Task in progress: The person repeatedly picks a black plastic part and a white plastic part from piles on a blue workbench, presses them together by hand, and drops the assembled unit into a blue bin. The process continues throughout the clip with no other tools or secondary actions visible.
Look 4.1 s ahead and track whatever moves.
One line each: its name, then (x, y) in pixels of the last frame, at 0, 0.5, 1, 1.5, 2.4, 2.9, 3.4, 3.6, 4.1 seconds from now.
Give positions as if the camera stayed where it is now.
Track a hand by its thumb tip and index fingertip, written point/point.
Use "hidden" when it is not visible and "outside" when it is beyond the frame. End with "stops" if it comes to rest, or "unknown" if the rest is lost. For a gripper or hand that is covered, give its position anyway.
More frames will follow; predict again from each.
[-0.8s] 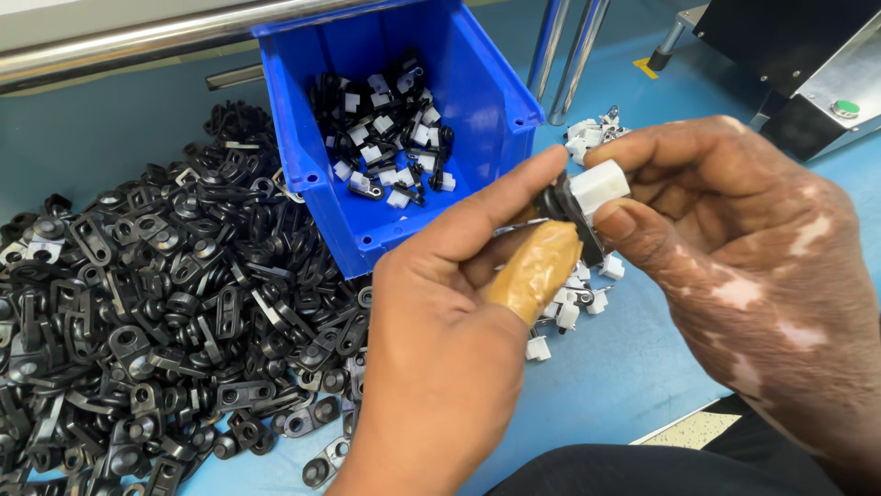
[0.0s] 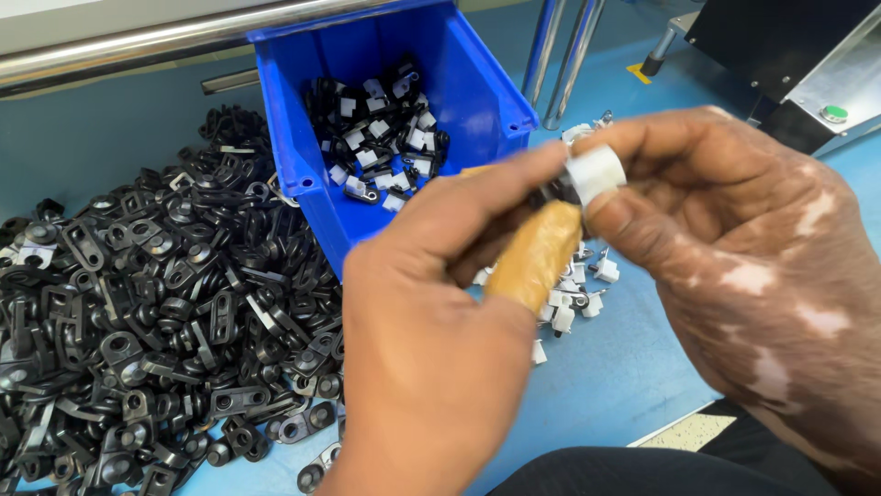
black oblong plastic part: (559, 194) (569, 272) hidden hidden (577, 206) (585, 221) (586, 221) (572, 203) (578, 228)
white plastic part with metal tab: (595, 174) (586, 210) (649, 173) (684, 183) (619, 227) (612, 251) (610, 254) (605, 274) (599, 256)
left hand: (567, 233)/(558, 151) (531, 245)/(539, 158) (557, 243)/(545, 209) (561, 239)/(550, 190) (542, 229)/(535, 162) (550, 222)/(524, 188) (534, 265)/(543, 183) (567, 255)/(531, 207) (543, 218)/(537, 194)
right hand: (595, 210)/(586, 144) (580, 238)/(593, 192) (635, 212)/(669, 161) (636, 191)/(639, 160) (584, 233)/(608, 198) (578, 285)/(625, 210) (587, 298)/(621, 216) (578, 316)/(620, 221) (566, 302)/(629, 177)

